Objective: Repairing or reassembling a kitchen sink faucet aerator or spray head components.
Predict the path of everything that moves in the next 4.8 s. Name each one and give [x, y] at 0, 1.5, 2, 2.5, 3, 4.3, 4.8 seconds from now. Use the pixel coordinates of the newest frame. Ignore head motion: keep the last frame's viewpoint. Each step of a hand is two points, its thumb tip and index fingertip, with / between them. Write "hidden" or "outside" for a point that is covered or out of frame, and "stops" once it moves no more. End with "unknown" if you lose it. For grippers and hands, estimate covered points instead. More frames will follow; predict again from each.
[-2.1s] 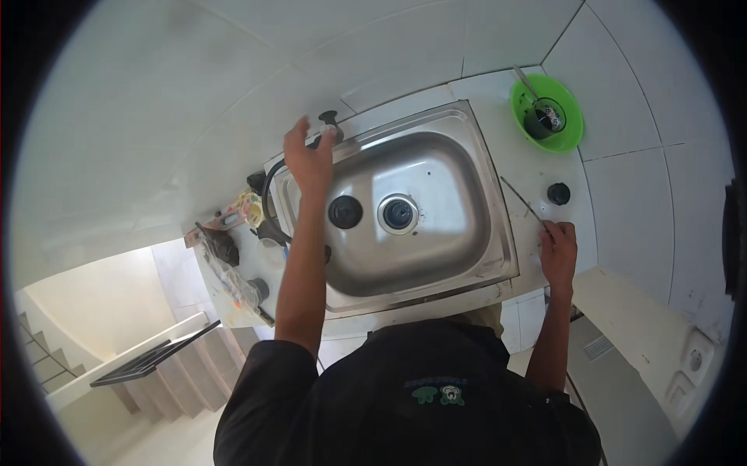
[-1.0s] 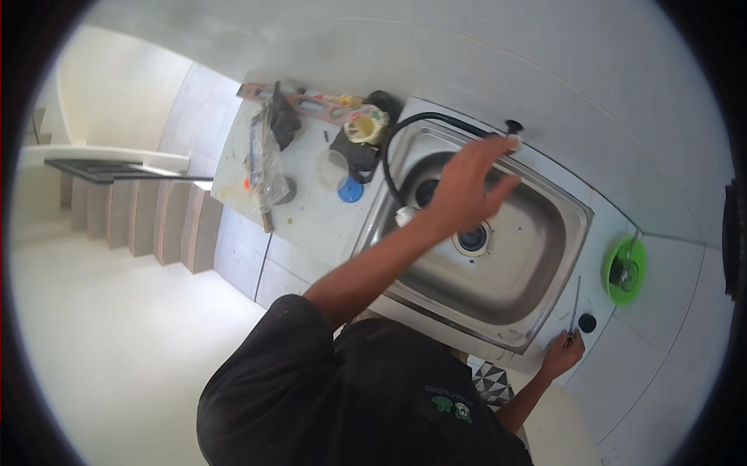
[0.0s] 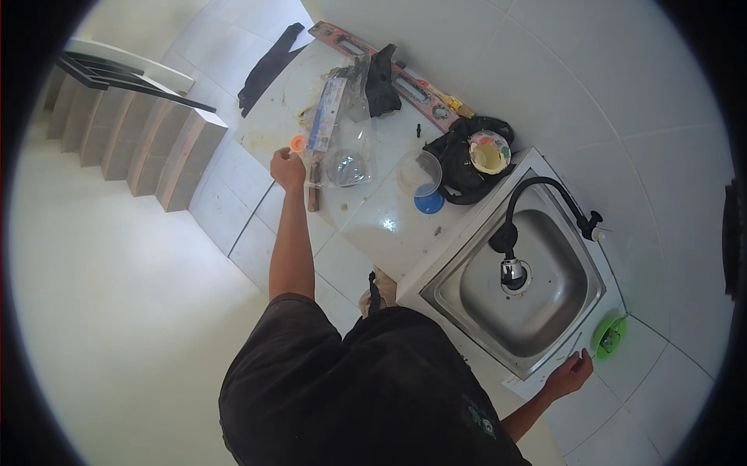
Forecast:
blue and yellow pliers: hidden [279, 93] [484, 194] [591, 270] [583, 249] [588, 252] [596, 287]
left hand: [294, 153]/[290, 149] [257, 94]/[255, 95] [435, 201]/[434, 194] [567, 260]/[558, 272] [563, 228]/[554, 242] [561, 225]/[550, 225] [582, 230]/[598, 224]
right hand: [578, 356]/[586, 351] [556, 327]/[562, 317] [517, 265]/[527, 238] [579, 276]/[581, 270] [571, 252]/[569, 257] [577, 260]/[570, 232] [592, 295]/[569, 267]

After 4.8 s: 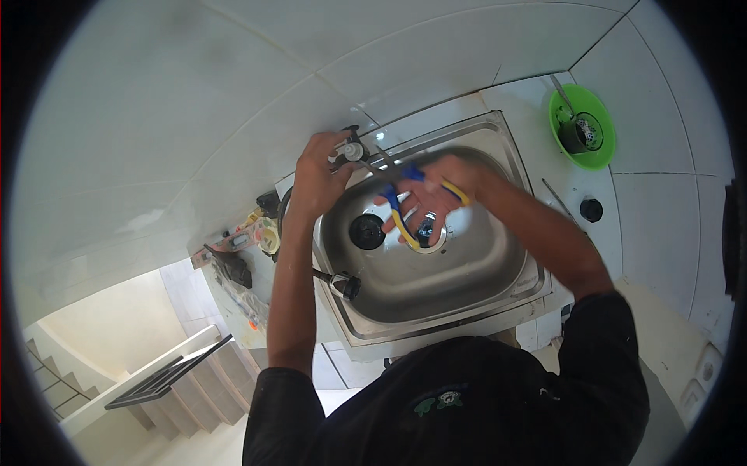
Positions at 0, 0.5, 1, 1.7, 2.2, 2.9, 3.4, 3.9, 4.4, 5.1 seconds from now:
blue and yellow pliers: [406, 189] [588, 272] [609, 232] stops
white plastic retaining nut: [354, 151] [352, 149] [352, 150] [351, 150] [351, 148] [353, 150] [351, 150] hidden hidden [548, 231]
left hand: [351, 167]/[350, 138] [363, 153]/[348, 133] [350, 154]/[347, 142] [352, 155]/[344, 141] [352, 151]/[337, 139] [358, 159]/[349, 137] [343, 161]/[347, 138] [476, 208]/[483, 178] [558, 235]/[558, 215] [328, 301]/[315, 296]
right hand: [430, 188]/[382, 207] [595, 300]/[558, 250] [606, 247]/[614, 223] [598, 237]/[613, 212] [597, 238]/[613, 213] [598, 238]/[614, 212] [597, 237]/[613, 211] [596, 241]/[614, 218] [587, 250]/[600, 226] [364, 145]/[356, 138]

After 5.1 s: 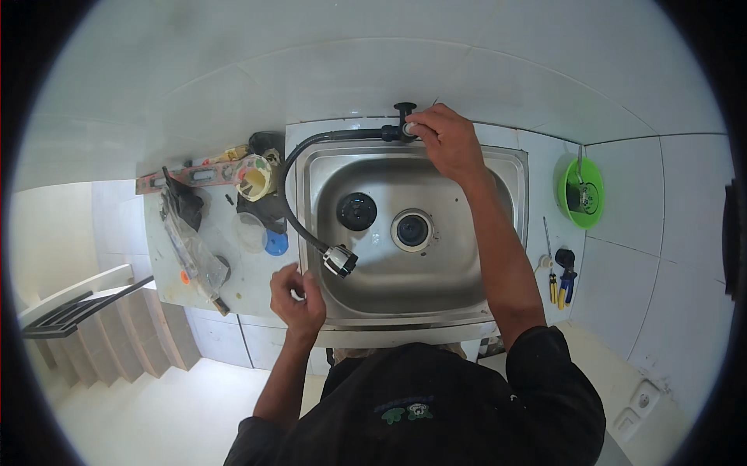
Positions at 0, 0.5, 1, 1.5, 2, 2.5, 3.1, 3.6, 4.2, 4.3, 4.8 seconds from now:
white faucet cartridge: [410, 128] [409, 127] [412, 127] [432, 120] [443, 125] [459, 150] [460, 170] [441, 187] [432, 201] [431, 202] [439, 201]
small red rubber seal: hidden hidden hidden [422, 125] [433, 127] [442, 153] [442, 166] [426, 181] [420, 192] [419, 193] [427, 191]
left hand: [310, 273]/[298, 264] [312, 278]/[298, 271] [397, 170]/[384, 136] [410, 146]/[402, 117] [406, 156]/[400, 136] [443, 166]/[439, 153] [446, 178]/[441, 167] [430, 195]/[425, 187] [424, 208]/[418, 196] [423, 208]/[417, 197] [430, 208]/[427, 198]
right hand: [416, 127]/[412, 117] [419, 128]/[413, 119] [414, 128]/[414, 123] [437, 116]/[438, 113] [460, 115]/[451, 118] [476, 141]/[464, 139] [485, 169]/[480, 159] [471, 183]/[475, 185] [465, 194]/[470, 196] [463, 197]/[467, 197] [471, 201]/[477, 201]

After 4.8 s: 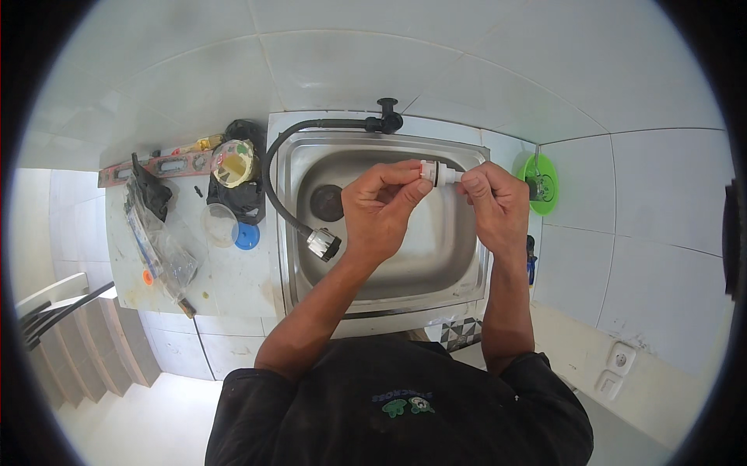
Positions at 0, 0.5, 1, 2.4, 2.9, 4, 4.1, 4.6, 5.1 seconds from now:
white faucet cartridge: [439, 174] [437, 171] [439, 173] [433, 187] [436, 196] [433, 195] [434, 194] [439, 194] [439, 187]
small red rubber seal: [420, 170] [420, 170] [424, 172] [424, 185] [427, 195] [424, 193] [426, 193] [432, 192] [432, 186]
left hand: [424, 184]/[421, 175] [426, 183]/[418, 174] [426, 189]/[417, 159] [405, 188]/[390, 155] [382, 151]/[379, 127] [377, 153]/[377, 128] [379, 154]/[377, 130] [375, 143]/[379, 121] [373, 150]/[377, 128]
right hand: [459, 178]/[461, 180] [454, 174]/[456, 173] [459, 172]/[450, 176] [451, 191]/[445, 184] [455, 199]/[449, 194] [452, 197]/[447, 191] [453, 197]/[447, 191] [459, 193]/[451, 188] [456, 189]/[448, 183]

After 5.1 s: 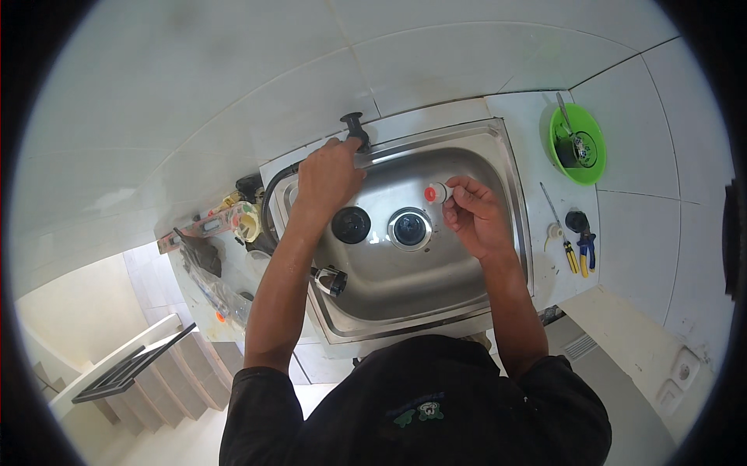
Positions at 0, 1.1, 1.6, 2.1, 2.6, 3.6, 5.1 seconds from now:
white faucet cartridge: [438, 192] [441, 190] [442, 193] [440, 230] [420, 269] [429, 309] [305, 392]
small red rubber seal: [430, 193] [435, 190] [435, 193] [422, 234] [401, 275] [405, 317] [287, 382]
left hand: [361, 170]/[357, 145] [362, 155]/[356, 144] [361, 159]/[354, 144] [421, 251]/[419, 223] [398, 288]/[395, 267] [402, 319]/[403, 306] [284, 378]/[278, 376]
right hand: [459, 188]/[449, 184] [459, 186]/[446, 189] [464, 189]/[455, 196] [470, 215]/[455, 214] [458, 254]/[443, 249] [465, 309]/[455, 293] [321, 407]/[314, 389]

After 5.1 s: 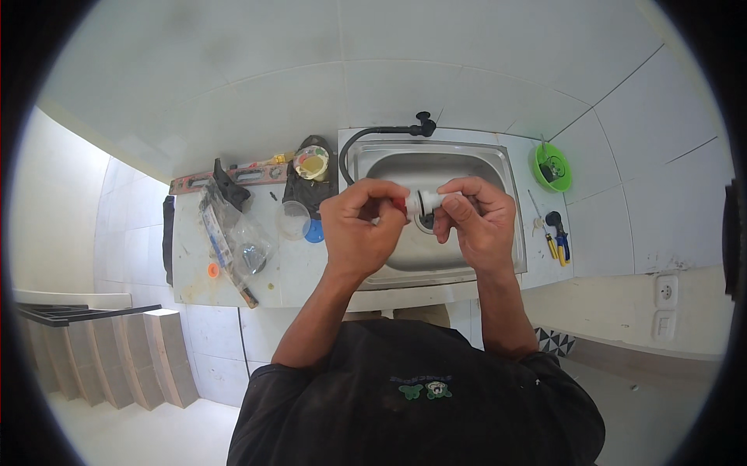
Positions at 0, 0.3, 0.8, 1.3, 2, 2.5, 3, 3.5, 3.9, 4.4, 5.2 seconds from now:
white faucet cartridge: [425, 203] [422, 199] [423, 204] [459, 218] [492, 218] [501, 212] [507, 213] [513, 213] [518, 214] [509, 218] [503, 210]
black flexible faucet spout with chrome spray head: [343, 151] [343, 151] [343, 151] [333, 151] [333, 141] [413, 97] [466, 103] [473, 107] [444, 97] [363, 96] [363, 96]
left hand: [396, 203]/[400, 190] [395, 206]/[401, 187] [386, 201]/[393, 195] [327, 140]/[330, 148] [333, 124]/[336, 133] [416, 71]/[410, 86] [469, 75]/[460, 88] [473, 81]/[463, 92] [468, 70]/[453, 79] [386, 109]/[376, 108] [399, 122]/[392, 130]
right hand: [450, 197]/[440, 191] [446, 196]/[439, 189] [451, 200]/[440, 197] [484, 219]/[475, 216] [509, 218]/[504, 216] [515, 213]/[509, 210] unknown

